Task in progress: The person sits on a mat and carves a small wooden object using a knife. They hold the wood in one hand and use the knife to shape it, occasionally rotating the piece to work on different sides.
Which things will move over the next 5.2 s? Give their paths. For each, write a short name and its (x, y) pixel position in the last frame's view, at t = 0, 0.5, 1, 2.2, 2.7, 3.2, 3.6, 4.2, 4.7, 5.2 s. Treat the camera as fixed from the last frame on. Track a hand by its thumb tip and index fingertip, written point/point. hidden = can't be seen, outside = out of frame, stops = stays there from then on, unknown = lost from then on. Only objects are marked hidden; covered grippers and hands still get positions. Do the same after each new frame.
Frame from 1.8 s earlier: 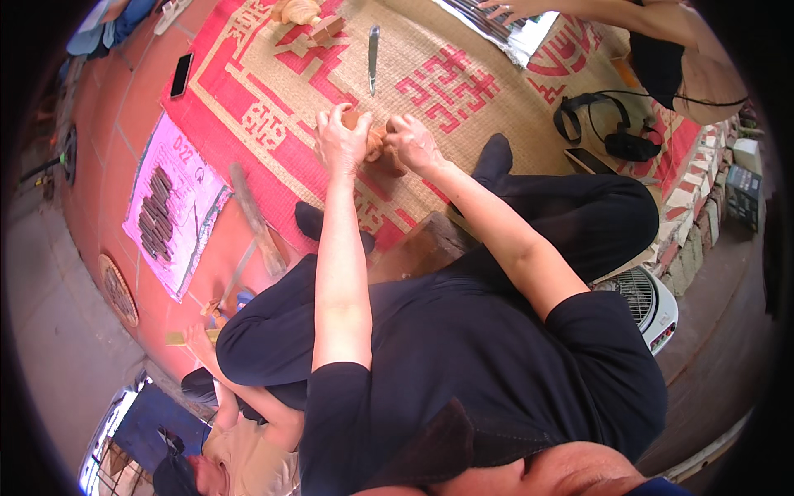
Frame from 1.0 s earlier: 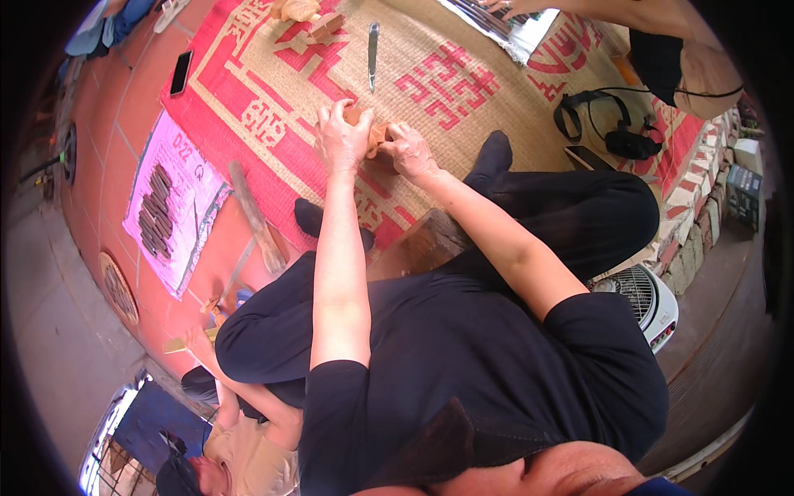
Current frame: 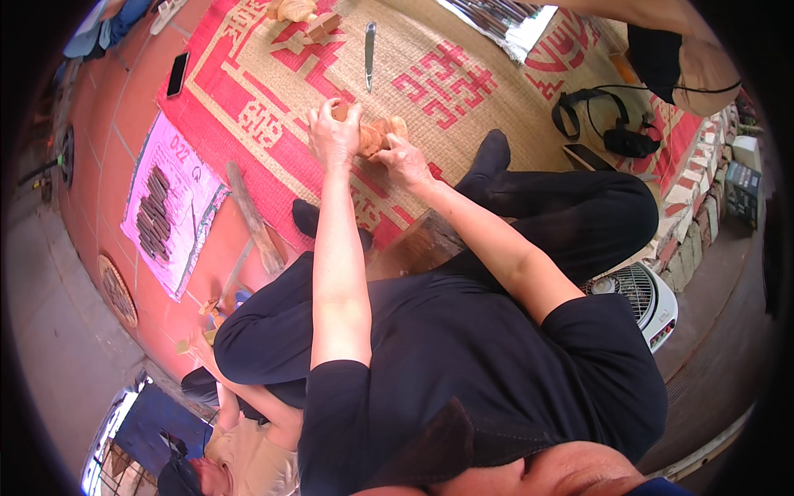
small folded dark sandpaper: (376, 155) (384, 145) (383, 140) (386, 139) hidden hidden hidden hidden (389, 133) (373, 139)
left hand: (358, 108)/(338, 102) (358, 107)/(336, 104) (357, 108)/(334, 105) (354, 110)/(331, 109) (355, 108)/(331, 107) (355, 110)/(331, 108) (355, 111)/(332, 109) (359, 114)/(337, 111) (349, 113)/(331, 113) (345, 116)/(327, 118)
right hand: (386, 157)/(378, 156) (386, 152)/(379, 151) (388, 142)/(381, 141) (391, 141)/(382, 140) (380, 147)/(372, 138) (383, 147)/(378, 147) (375, 147)/(379, 141) (382, 148)/(385, 139) (389, 136)/(394, 125) (370, 156)/(367, 139)

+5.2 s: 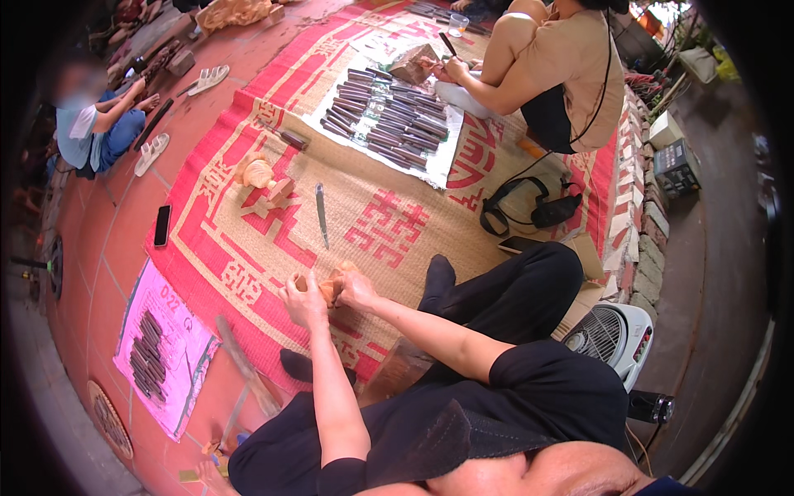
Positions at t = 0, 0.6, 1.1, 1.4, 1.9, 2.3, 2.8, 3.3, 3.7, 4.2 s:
left hand: (311, 273)/(296, 276) (323, 275)/(301, 276) (315, 278)/(303, 280) (317, 272)/(313, 269) (314, 273)/(312, 274) (311, 276)/(309, 277) (304, 276)/(302, 279) stops
right hand: (338, 304)/(333, 290) (346, 299)/(348, 288) (344, 298)/(346, 286) (346, 296)/(351, 287) (345, 284)/(350, 276) (343, 283)/(349, 276) (340, 280)/(345, 272) stops

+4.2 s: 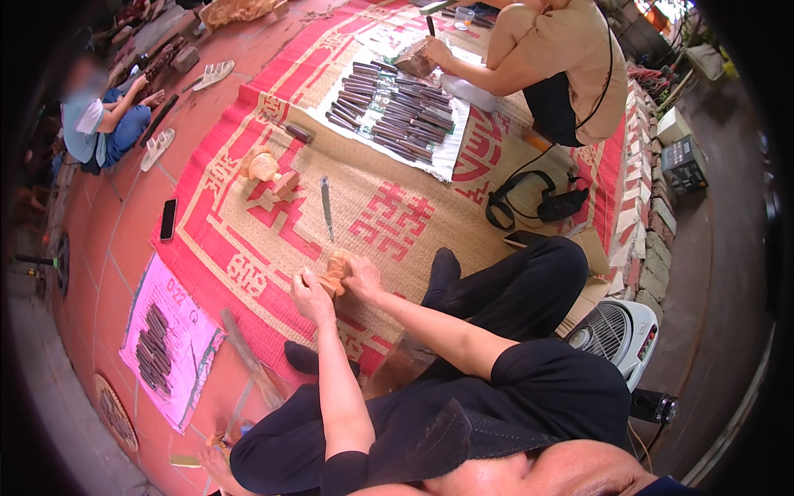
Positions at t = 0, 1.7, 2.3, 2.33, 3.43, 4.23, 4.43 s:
left hand: (308, 269)/(307, 273) (325, 259)/(321, 261) (320, 262)/(317, 264) stops

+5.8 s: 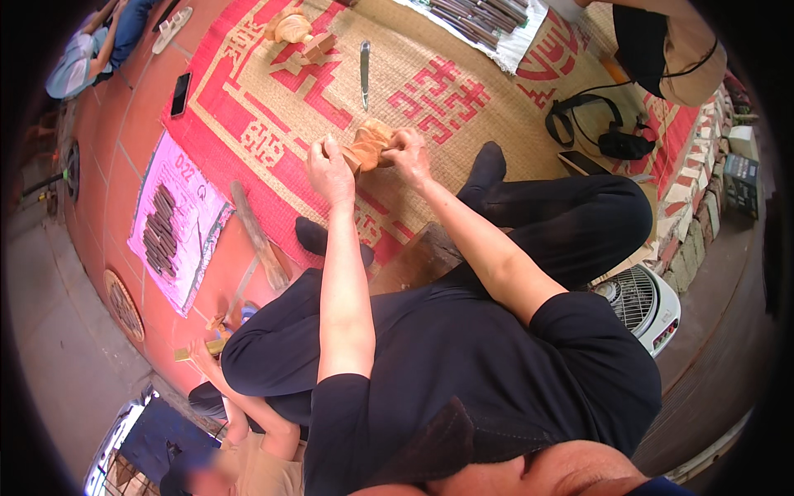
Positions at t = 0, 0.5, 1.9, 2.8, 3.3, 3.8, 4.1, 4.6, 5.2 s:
small folded dark sandpaper: (387, 150) (392, 147) (381, 136) (403, 130) (389, 137) (397, 129) (371, 146) (371, 145) (381, 146)
left hand: (331, 138)/(330, 142) (355, 126)/(348, 129) (342, 141)/(339, 141) stops
right hand: (385, 154)/(394, 146) (394, 144)/(401, 139) (382, 134)/(395, 134) (398, 130)/(407, 130) (388, 135)/(398, 133) (391, 130)/(401, 129) (369, 150)/(380, 143) (371, 142)/(381, 137) (373, 148)/(380, 137)

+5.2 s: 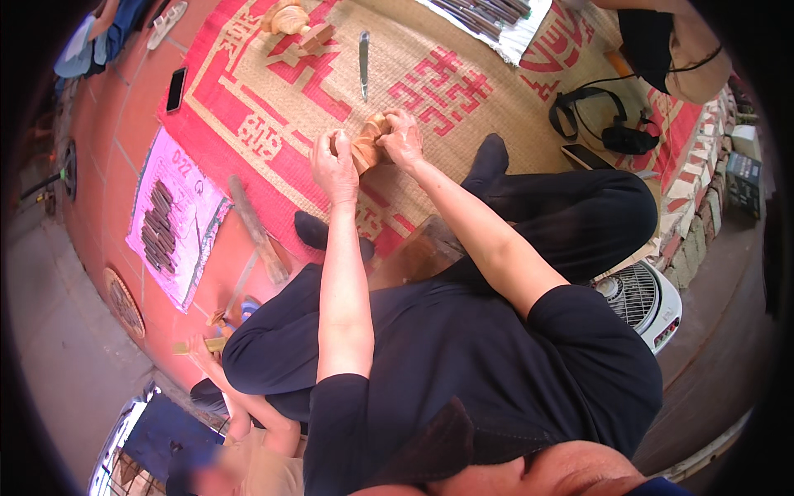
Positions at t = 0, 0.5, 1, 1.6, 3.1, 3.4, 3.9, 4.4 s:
carved wooden figurine: (366, 145) (368, 147) (337, 137) (314, 117) (313, 119) (314, 119) (312, 123) (310, 130)
small folded dark sandpaper: (381, 138) (397, 128) (376, 130) (378, 123) (377, 126) (378, 126) (374, 131) (369, 142)
left hand: (341, 134)/(336, 134) (334, 140)/(327, 138) (276, 158)/(272, 146) (262, 159)/(247, 128) (294, 139)/(283, 121) (288, 140)/(284, 122) (285, 142)/(277, 125) (265, 152)/(270, 131)
right hand: (374, 140)/(381, 128) (397, 132)/(403, 127) (368, 135)/(377, 130) (359, 137)/(374, 131) (362, 139)/(378, 134) (362, 139)/(378, 134) (358, 142)/(373, 136) (352, 154)/(365, 143)

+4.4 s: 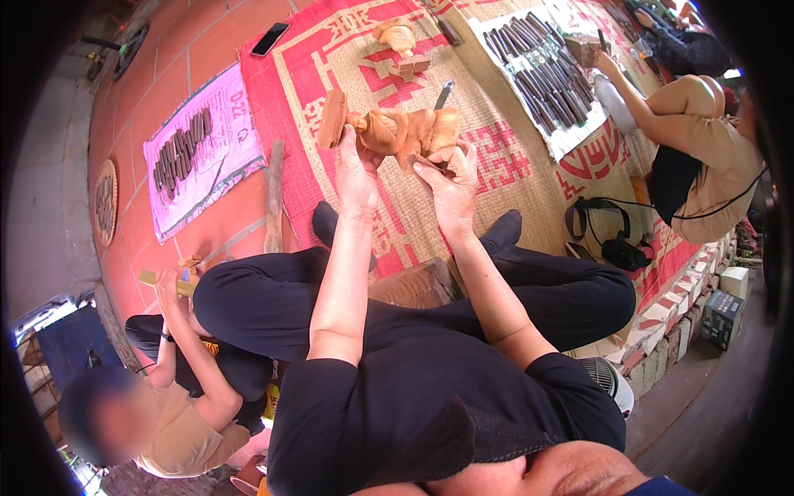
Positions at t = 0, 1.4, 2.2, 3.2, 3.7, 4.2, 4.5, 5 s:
carved wooden figurine: (395, 131) (396, 131) (388, 147) (402, 166) (404, 181) (418, 193) (388, 180) (389, 184)
small folded dark sandpaper: (435, 165) (438, 164) (456, 150) (426, 176) (430, 180) (425, 183) (411, 176) (383, 187)
left hand: (349, 127)/(357, 115) (370, 129)/(361, 109) (371, 136)/(364, 124) (408, 177)/(405, 166) (404, 185)/(403, 174) (422, 160)/(412, 157) (352, 156)/(358, 162) (347, 165)/(354, 170)
right hand: (417, 168)/(433, 164) (419, 167)/(434, 163) (441, 153)/(452, 150) (421, 168)/(426, 166) (423, 176)/(427, 172) (420, 177)/(424, 176) (406, 177)/(408, 178) (382, 186)/(385, 188)

